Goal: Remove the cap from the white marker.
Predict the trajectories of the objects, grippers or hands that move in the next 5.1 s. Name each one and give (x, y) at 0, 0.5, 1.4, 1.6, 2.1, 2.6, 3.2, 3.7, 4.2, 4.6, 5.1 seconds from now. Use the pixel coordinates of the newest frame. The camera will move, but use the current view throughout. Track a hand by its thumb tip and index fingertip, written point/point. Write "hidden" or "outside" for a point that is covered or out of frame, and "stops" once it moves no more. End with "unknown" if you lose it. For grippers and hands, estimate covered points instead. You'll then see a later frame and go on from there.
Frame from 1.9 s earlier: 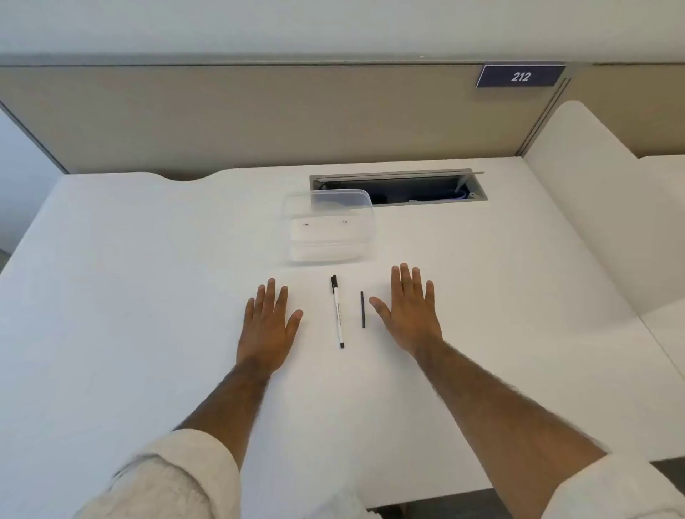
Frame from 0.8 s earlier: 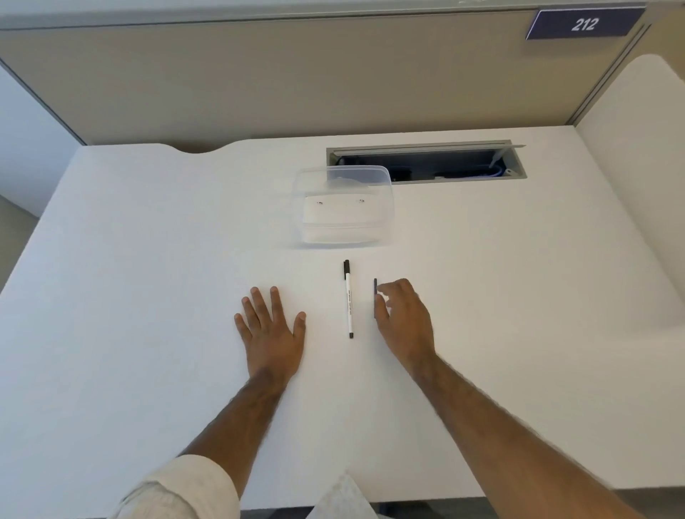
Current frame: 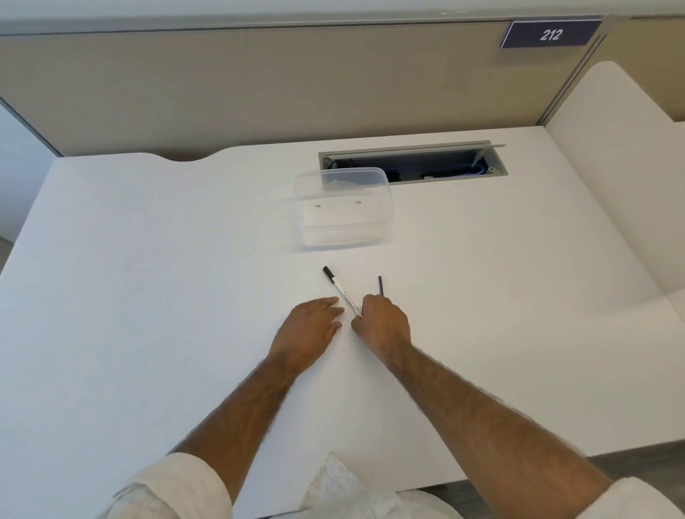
white marker with black cap: (346, 296) (321, 294) (331, 284) (341, 286) (323, 283) (319, 276) (321, 281) (320, 276) (316, 272) stops
short black marker end plug: (363, 310) (363, 295) hidden hidden hidden hidden hidden hidden hidden hidden hidden
left hand: (336, 319)/(340, 302) (334, 295)/(340, 298) (334, 284)/(339, 295) (332, 286)/(342, 295) (339, 278)/(336, 288) (343, 272)/(340, 281) (344, 273)/(340, 281) (349, 277)/(342, 276) (342, 273)/(338, 275) stops
right hand: (362, 316)/(365, 316) (350, 295)/(353, 296) (360, 277)/(359, 286) (362, 279)/(362, 289) (361, 269)/(363, 293) (358, 273)/(362, 290) (362, 267)/(359, 286) (362, 264)/(361, 288) (359, 263)/(360, 286) (357, 273)/(359, 275) (357, 275)/(358, 276)

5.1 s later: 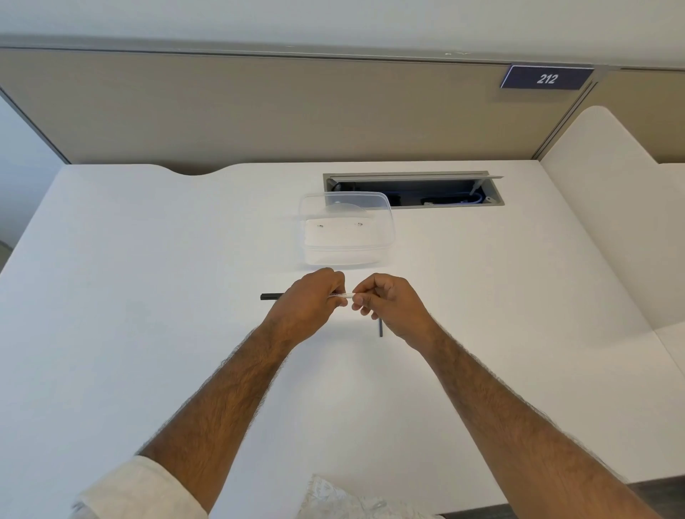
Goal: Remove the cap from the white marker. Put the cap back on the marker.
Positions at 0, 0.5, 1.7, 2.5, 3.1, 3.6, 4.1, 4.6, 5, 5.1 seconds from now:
white marker with black cap: (315, 295) (316, 295) (307, 291) (306, 293) (307, 293) (308, 297) (309, 296) (315, 291) (333, 288) (333, 290)
short black marker end plug: hidden hidden (361, 292) (364, 285) (361, 282) (369, 308) (367, 310) hidden hidden hidden
left hand: (342, 297)/(337, 301) (347, 295)/(341, 300) (341, 294)/(341, 296) (334, 287)/(335, 288) (335, 286)/(337, 287) (334, 290)/(332, 292) (332, 286)/(332, 289) (338, 284)/(340, 283) (340, 292)/(351, 287) (338, 292)/(350, 290)
right hand: (358, 298)/(359, 300) (365, 296)/(363, 301) (366, 294)/(351, 294) (372, 289)/(367, 289) (368, 286)/(364, 286) (374, 315)/(374, 318) (373, 313)/(373, 315) (351, 296)/(358, 308) (330, 278)/(333, 289) (333, 281)/(336, 289)

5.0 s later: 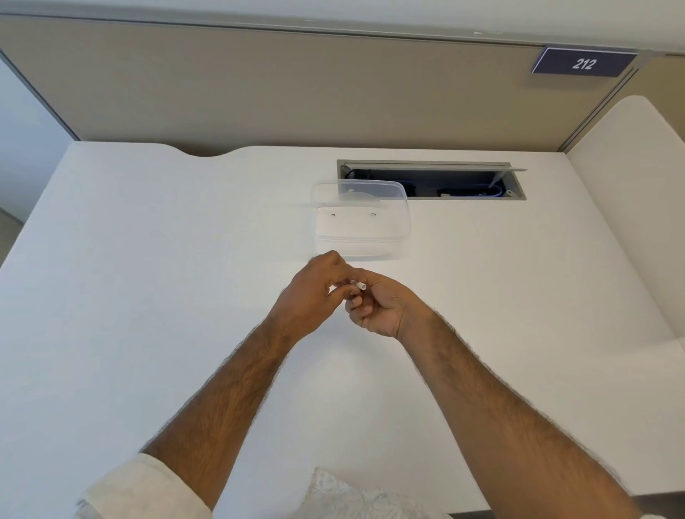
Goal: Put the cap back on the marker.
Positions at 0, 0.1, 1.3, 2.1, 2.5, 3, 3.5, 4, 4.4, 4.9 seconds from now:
white marker with black cap: (345, 281) (344, 283) (342, 285) (341, 286) (341, 272) (334, 257) (320, 268) (317, 298) (322, 308) (328, 308)
blue ink cartridge: hidden hidden hidden hidden (344, 303) (346, 297) (352, 297) stops
left hand: (352, 286)/(364, 282) (350, 286)/(362, 285) (342, 286)/(343, 282) (341, 283)/(342, 285) (341, 270)/(343, 269) (335, 256)/(336, 254) (322, 266)/(322, 265) (320, 292)/(317, 293) (322, 301)/(319, 304) (326, 306)/(323, 301)
right hand: (342, 271)/(345, 282) (345, 274)/(348, 282) (344, 286)/(343, 291) (344, 296)/(344, 304) (352, 299)/(347, 302) (350, 304)/(350, 307) (361, 304)/(358, 305) (348, 298)/(352, 301) (327, 314)/(330, 322) (331, 312)/(335, 319)

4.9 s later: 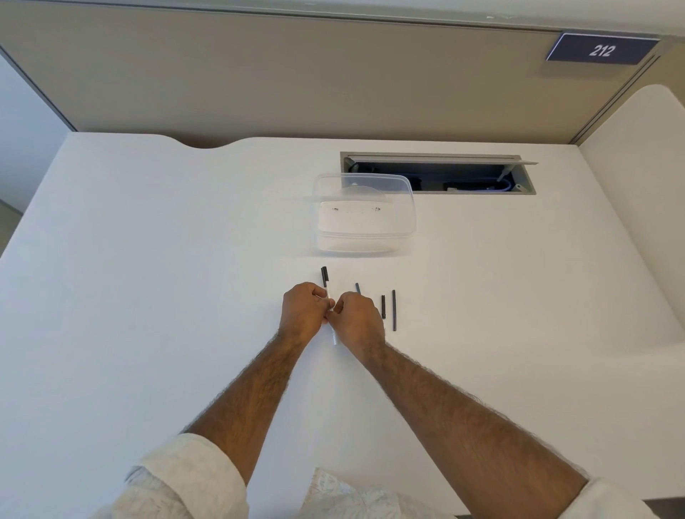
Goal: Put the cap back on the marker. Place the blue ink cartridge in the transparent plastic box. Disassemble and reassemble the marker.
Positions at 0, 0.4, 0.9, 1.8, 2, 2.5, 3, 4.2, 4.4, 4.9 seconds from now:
white marker with black cap: (330, 306) (329, 303) (328, 304) (328, 304) (328, 304) (328, 304) (328, 304) (315, 305) (331, 304) (328, 308)
blue ink cartridge: (359, 291) (359, 291) (361, 302) (346, 214) (350, 202) stops
left hand: (328, 304)/(325, 299) (325, 301)/(323, 298) (307, 292)/(290, 270) (302, 294)/(282, 267) (302, 294)/(282, 268) (302, 293)/(281, 267) (301, 295)/(282, 267) (330, 303)/(335, 303) (328, 303)/(333, 304) (329, 307)/(332, 309)
right hand: (333, 310)/(337, 317) (331, 307)/(337, 314) (372, 298)/(369, 302) (358, 213)/(359, 213) (363, 196)/(361, 194) (360, 181)/(360, 188) (327, 306)/(341, 306) (359, 294)/(362, 294) (408, 294)/(408, 302) (406, 308)/(405, 308)

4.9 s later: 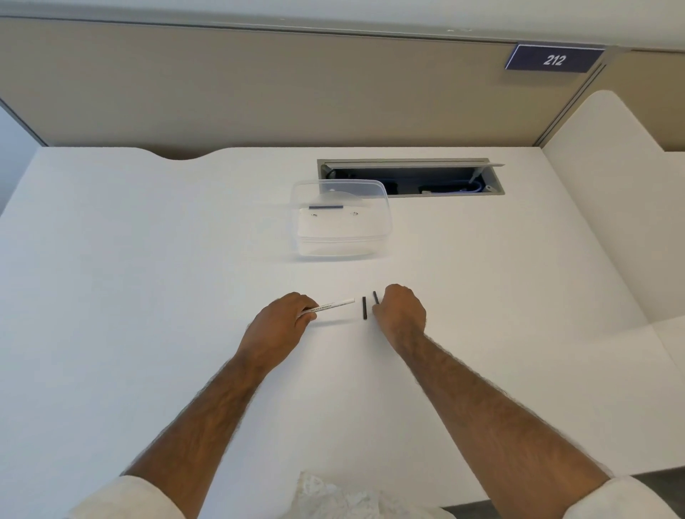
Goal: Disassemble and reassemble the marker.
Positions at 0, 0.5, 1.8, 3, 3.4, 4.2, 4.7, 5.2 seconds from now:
white marker with black cap: (309, 311) (306, 309) (306, 298) (304, 297) (302, 296) (301, 292) stops
short black marker end plug: (364, 308) (364, 308) (364, 308) (364, 305) (364, 304) (349, 266) (352, 262) (354, 270)
blue ink cartridge: (378, 303) (386, 278) (368, 266) hidden hidden hidden hidden hidden
left hand: (310, 310)/(313, 312) (304, 308)/(308, 309) (305, 298)/(308, 299) (308, 299)/(304, 299) (304, 299)/(302, 299) (304, 296)/(301, 296) (307, 290)/(305, 292) (303, 290)/(303, 291)
right hand: (385, 308)/(385, 308) (388, 286)/(390, 286) (360, 270)/(364, 265) (367, 315)/(374, 311) (376, 315)/(372, 313) (363, 266)/(359, 267) (366, 263)/(362, 262) (364, 270)/(359, 270)

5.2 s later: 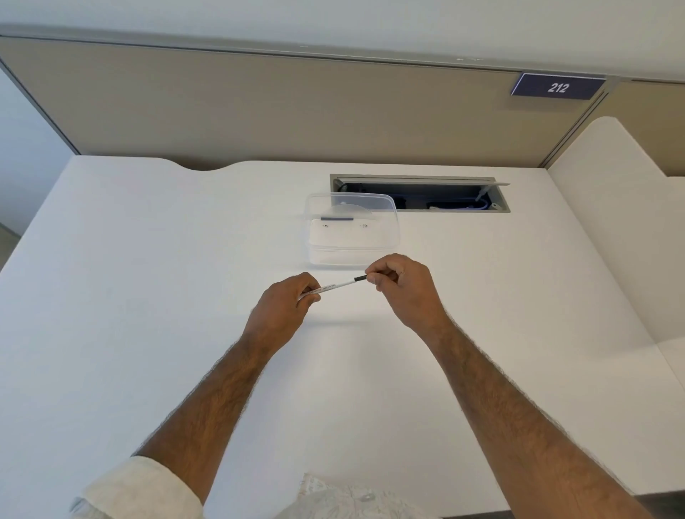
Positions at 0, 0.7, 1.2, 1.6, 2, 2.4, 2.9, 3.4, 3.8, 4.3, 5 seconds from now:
white marker with black cap: (312, 292) (319, 289) (324, 289) (323, 288) (327, 288) (326, 287) (326, 286) (325, 286) (323, 283) stops
left hand: (314, 295)/(314, 296) (325, 288)/(330, 291) (332, 286)/(332, 295) (337, 288)/(330, 292) (341, 287)/(335, 292) (339, 286)/(340, 292) (342, 286)/(343, 292) (339, 282)/(337, 290) (341, 278)/(336, 290) (343, 275)/(341, 285) (340, 278)/(341, 285)
right hand: (374, 278)/(369, 277) (372, 285)/(364, 279) (376, 281)/(371, 292) (374, 276)/(374, 293) (371, 272)/(376, 298) (372, 271)/(373, 293) (374, 271)/(376, 293) (372, 271)/(371, 288) (371, 271)/(368, 283) (369, 264)/(371, 281) (365, 272)/(367, 284)

